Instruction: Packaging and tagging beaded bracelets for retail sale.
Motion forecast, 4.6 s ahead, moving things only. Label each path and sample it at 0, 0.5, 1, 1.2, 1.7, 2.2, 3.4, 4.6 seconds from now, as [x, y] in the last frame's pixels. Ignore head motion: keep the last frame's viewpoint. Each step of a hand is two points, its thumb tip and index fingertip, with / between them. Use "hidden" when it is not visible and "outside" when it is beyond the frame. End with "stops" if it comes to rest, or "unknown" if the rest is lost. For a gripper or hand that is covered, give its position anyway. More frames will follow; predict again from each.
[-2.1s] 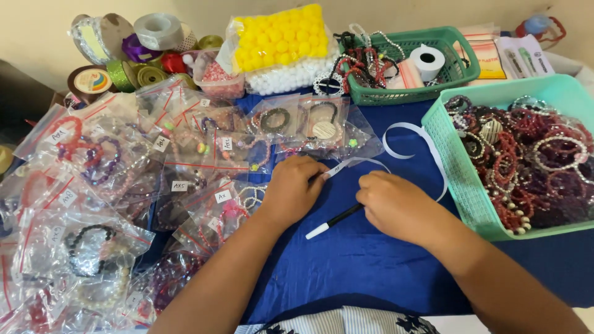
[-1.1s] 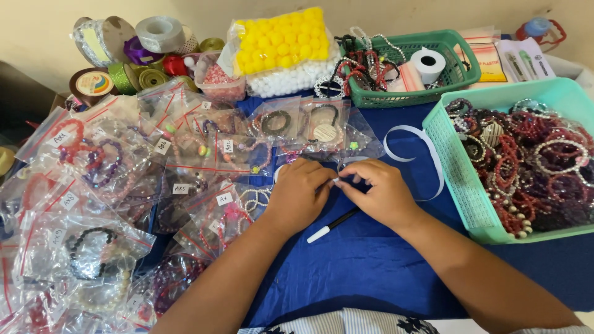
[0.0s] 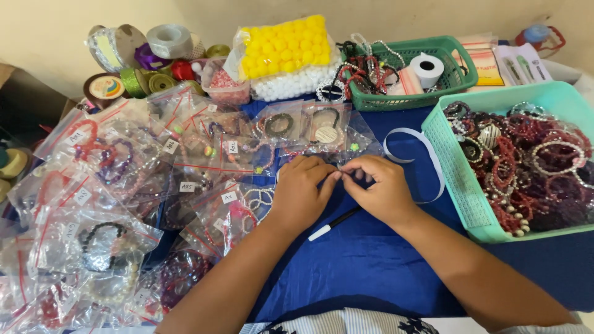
white label roll with trailing strip: [342, 171] [326, 140] [285, 182] stops
clear bag with dark beaded bracelet: [279, 124] [279, 124] [284, 116] [286, 113] [289, 107] [315, 136] [331, 180] [334, 180]
small white handwritten sticker: [339, 173] [330, 136] [304, 106] [301, 104] [304, 101] [330, 107] [338, 160] [340, 161]
left hand: [339, 177]/[335, 173] [323, 144]/[321, 140] [296, 115]/[270, 108] [299, 122]/[268, 103] [292, 119]/[264, 81] [318, 124]/[310, 112] [333, 166]/[338, 155] [334, 164]/[334, 160]
right hand: [343, 177]/[344, 168] [329, 146]/[329, 131] [306, 108]/[307, 99] [303, 104]/[304, 99] [307, 103]/[308, 96] [338, 111]/[339, 104] [344, 161]/[343, 154] [347, 159]/[357, 132]

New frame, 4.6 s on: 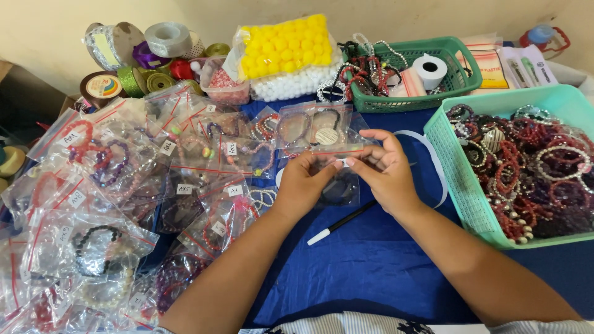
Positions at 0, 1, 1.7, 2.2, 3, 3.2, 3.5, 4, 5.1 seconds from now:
black marker with white cap: [342, 223] [342, 223] [342, 223] [342, 223] [342, 223] [342, 223] [342, 223] [343, 223] [366, 181]
white label roll with trailing strip: [280, 177] [280, 177] [280, 177] [280, 177] [280, 177] [280, 177] [280, 177] [360, 166] [288, 177]
clear bag with dark beaded bracelet: [337, 182] [326, 146] [148, 117] [216, 142] stops
small white handwritten sticker: [343, 162] [328, 123] [139, 86] [158, 102] [187, 126] stops
left hand: [338, 166]/[338, 162] [319, 157]/[303, 134] [136, 154]/[81, 124] [178, 151]/[109, 116] [338, 155]/[332, 130] [338, 178]/[340, 156] [342, 193]/[342, 175] [331, 180]/[338, 170] [335, 189]/[341, 185]
right hand: [351, 161]/[361, 133] [340, 143]/[345, 136] [172, 111]/[159, 89] [189, 110]/[173, 85] [346, 157]/[335, 147] [362, 175]/[351, 168] [359, 211]/[354, 201] [361, 216]/[357, 208] [366, 186]/[371, 179]

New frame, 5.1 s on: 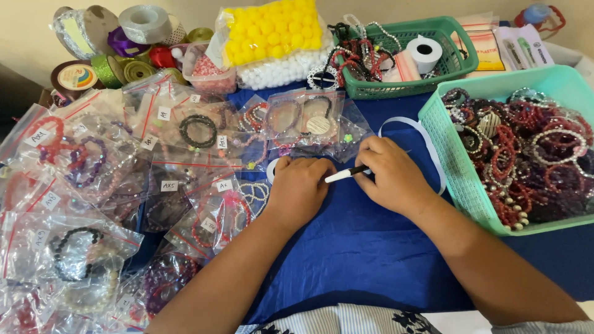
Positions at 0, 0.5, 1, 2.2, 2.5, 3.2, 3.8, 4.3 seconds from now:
black marker with white cap: [356, 171] [408, 159] [388, 158] [388, 157] [398, 142] [334, 196] [339, 197] [339, 197]
white label roll with trailing strip: [275, 169] [349, 175] [343, 179] [345, 178] [351, 174] [349, 154] [347, 154] [339, 162]
small white handwritten sticker: hidden hidden [341, 179] [343, 179] [341, 175] [331, 163] [335, 168] [338, 166]
left hand: [324, 180]/[330, 176] [335, 183]/[333, 180] [338, 184]/[332, 180] [337, 185]/[333, 181] [335, 182]/[331, 173] [321, 167]/[322, 164] [328, 172]/[334, 155] [330, 173]/[336, 155]
right hand: [356, 176]/[361, 169] [387, 141]/[364, 157] [339, 163]/[354, 171] [346, 160]/[361, 169] [357, 151]/[373, 161] [343, 204]/[343, 193] [337, 179]/[347, 168] [337, 179]/[345, 166]

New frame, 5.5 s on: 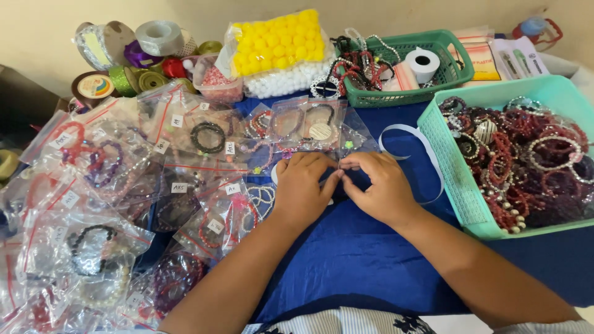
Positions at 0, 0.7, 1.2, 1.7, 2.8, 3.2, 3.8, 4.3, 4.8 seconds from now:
white label roll with trailing strip: [340, 167] [271, 178] stops
clear bag with pale purple bracelet: [289, 122] [289, 122] [287, 123] [292, 119] [320, 167] [323, 170] stops
small white handwritten sticker: [339, 167] [312, 118] [304, 106] [308, 100] [342, 151] [337, 159] [334, 161] stops
left hand: [340, 175]/[335, 169] [291, 122]/[284, 109] [292, 121]/[264, 90] [294, 108]/[259, 85] [313, 146]/[317, 140] [318, 153]/[322, 145] [326, 161]/[325, 145] [330, 166]/[324, 147] [326, 167]/[317, 145]
right hand: [344, 178]/[345, 163] [316, 121]/[319, 108] [305, 107]/[307, 99] [309, 103]/[311, 94] [348, 153]/[348, 150] [343, 162]/[343, 156] [335, 162]/[336, 153] [335, 162]/[347, 134] [338, 166]/[351, 133]

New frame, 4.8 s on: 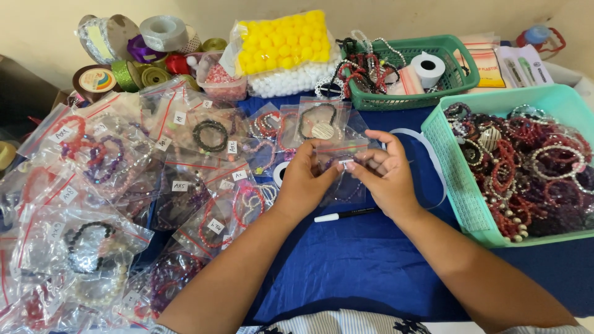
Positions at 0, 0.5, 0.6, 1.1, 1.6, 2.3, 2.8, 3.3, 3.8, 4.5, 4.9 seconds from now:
white label roll with trailing strip: [281, 173] [281, 173] [281, 173] [281, 173] [281, 173] [281, 173] [281, 173] [281, 173] [348, 167] [356, 168] [356, 169]
clear bag with pale purple bracelet: [342, 172] [344, 168] [343, 165] [325, 137] [217, 104] [147, 125] [206, 134] [261, 142] stops
small white handwritten sticker: [346, 164] [349, 159] [348, 156] [326, 125] [218, 94] hidden hidden [250, 136] stops
left hand: [341, 167]/[332, 145] [342, 164]/[332, 145] [341, 161]/[331, 142] [315, 145]/[295, 119] [202, 123]/[166, 91] [125, 121]/[38, 97] [239, 108]/[184, 72] [334, 128]/[315, 96] [345, 180]/[340, 166] [345, 175]/[338, 177] [344, 173]/[344, 173]
right hand: [352, 167]/[367, 134] [356, 165]/[369, 135] [357, 164]/[369, 138] [343, 138]/[344, 126] [233, 111]/[230, 89] [150, 95]/[142, 68] [217, 105]/[205, 78] [337, 131]/[326, 109] [355, 181]/[349, 166] [367, 167]/[368, 163] [361, 171]/[362, 163]

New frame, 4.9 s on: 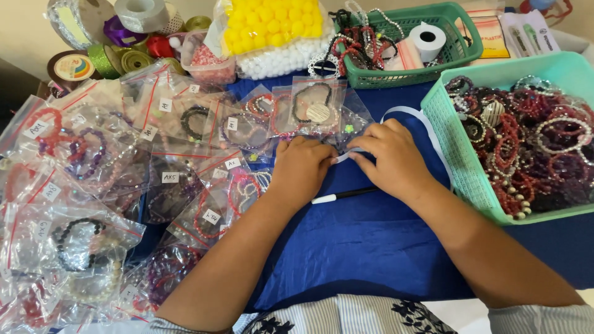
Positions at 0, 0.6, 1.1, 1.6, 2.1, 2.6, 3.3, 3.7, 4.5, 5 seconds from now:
black marker with white cap: [346, 194] [346, 194] [351, 173] [399, 146] [388, 142] [386, 143] [391, 142] [394, 143] [326, 204] [326, 204]
white label roll with trailing strip: [345, 156] [345, 152] [349, 150] [344, 158] [340, 161] [340, 161] [342, 160] [343, 159] [348, 143] [349, 143]
left hand: [334, 160]/[333, 160] [331, 159]/[327, 156] [324, 158]/[321, 156] [324, 165]/[326, 163] [325, 168]/[324, 167] [326, 168]/[325, 167] [326, 169]/[325, 167] [327, 169]/[325, 166] [324, 157]/[325, 152] [334, 160]/[336, 159]
right hand: [352, 157]/[352, 149] [353, 192]/[361, 175] [368, 180]/[368, 169] [366, 141]/[366, 137] [353, 155]/[352, 152] [351, 156]/[352, 152] [354, 151]/[356, 150] [356, 149]/[359, 148] [336, 205]/[347, 183] [339, 167]/[346, 155]

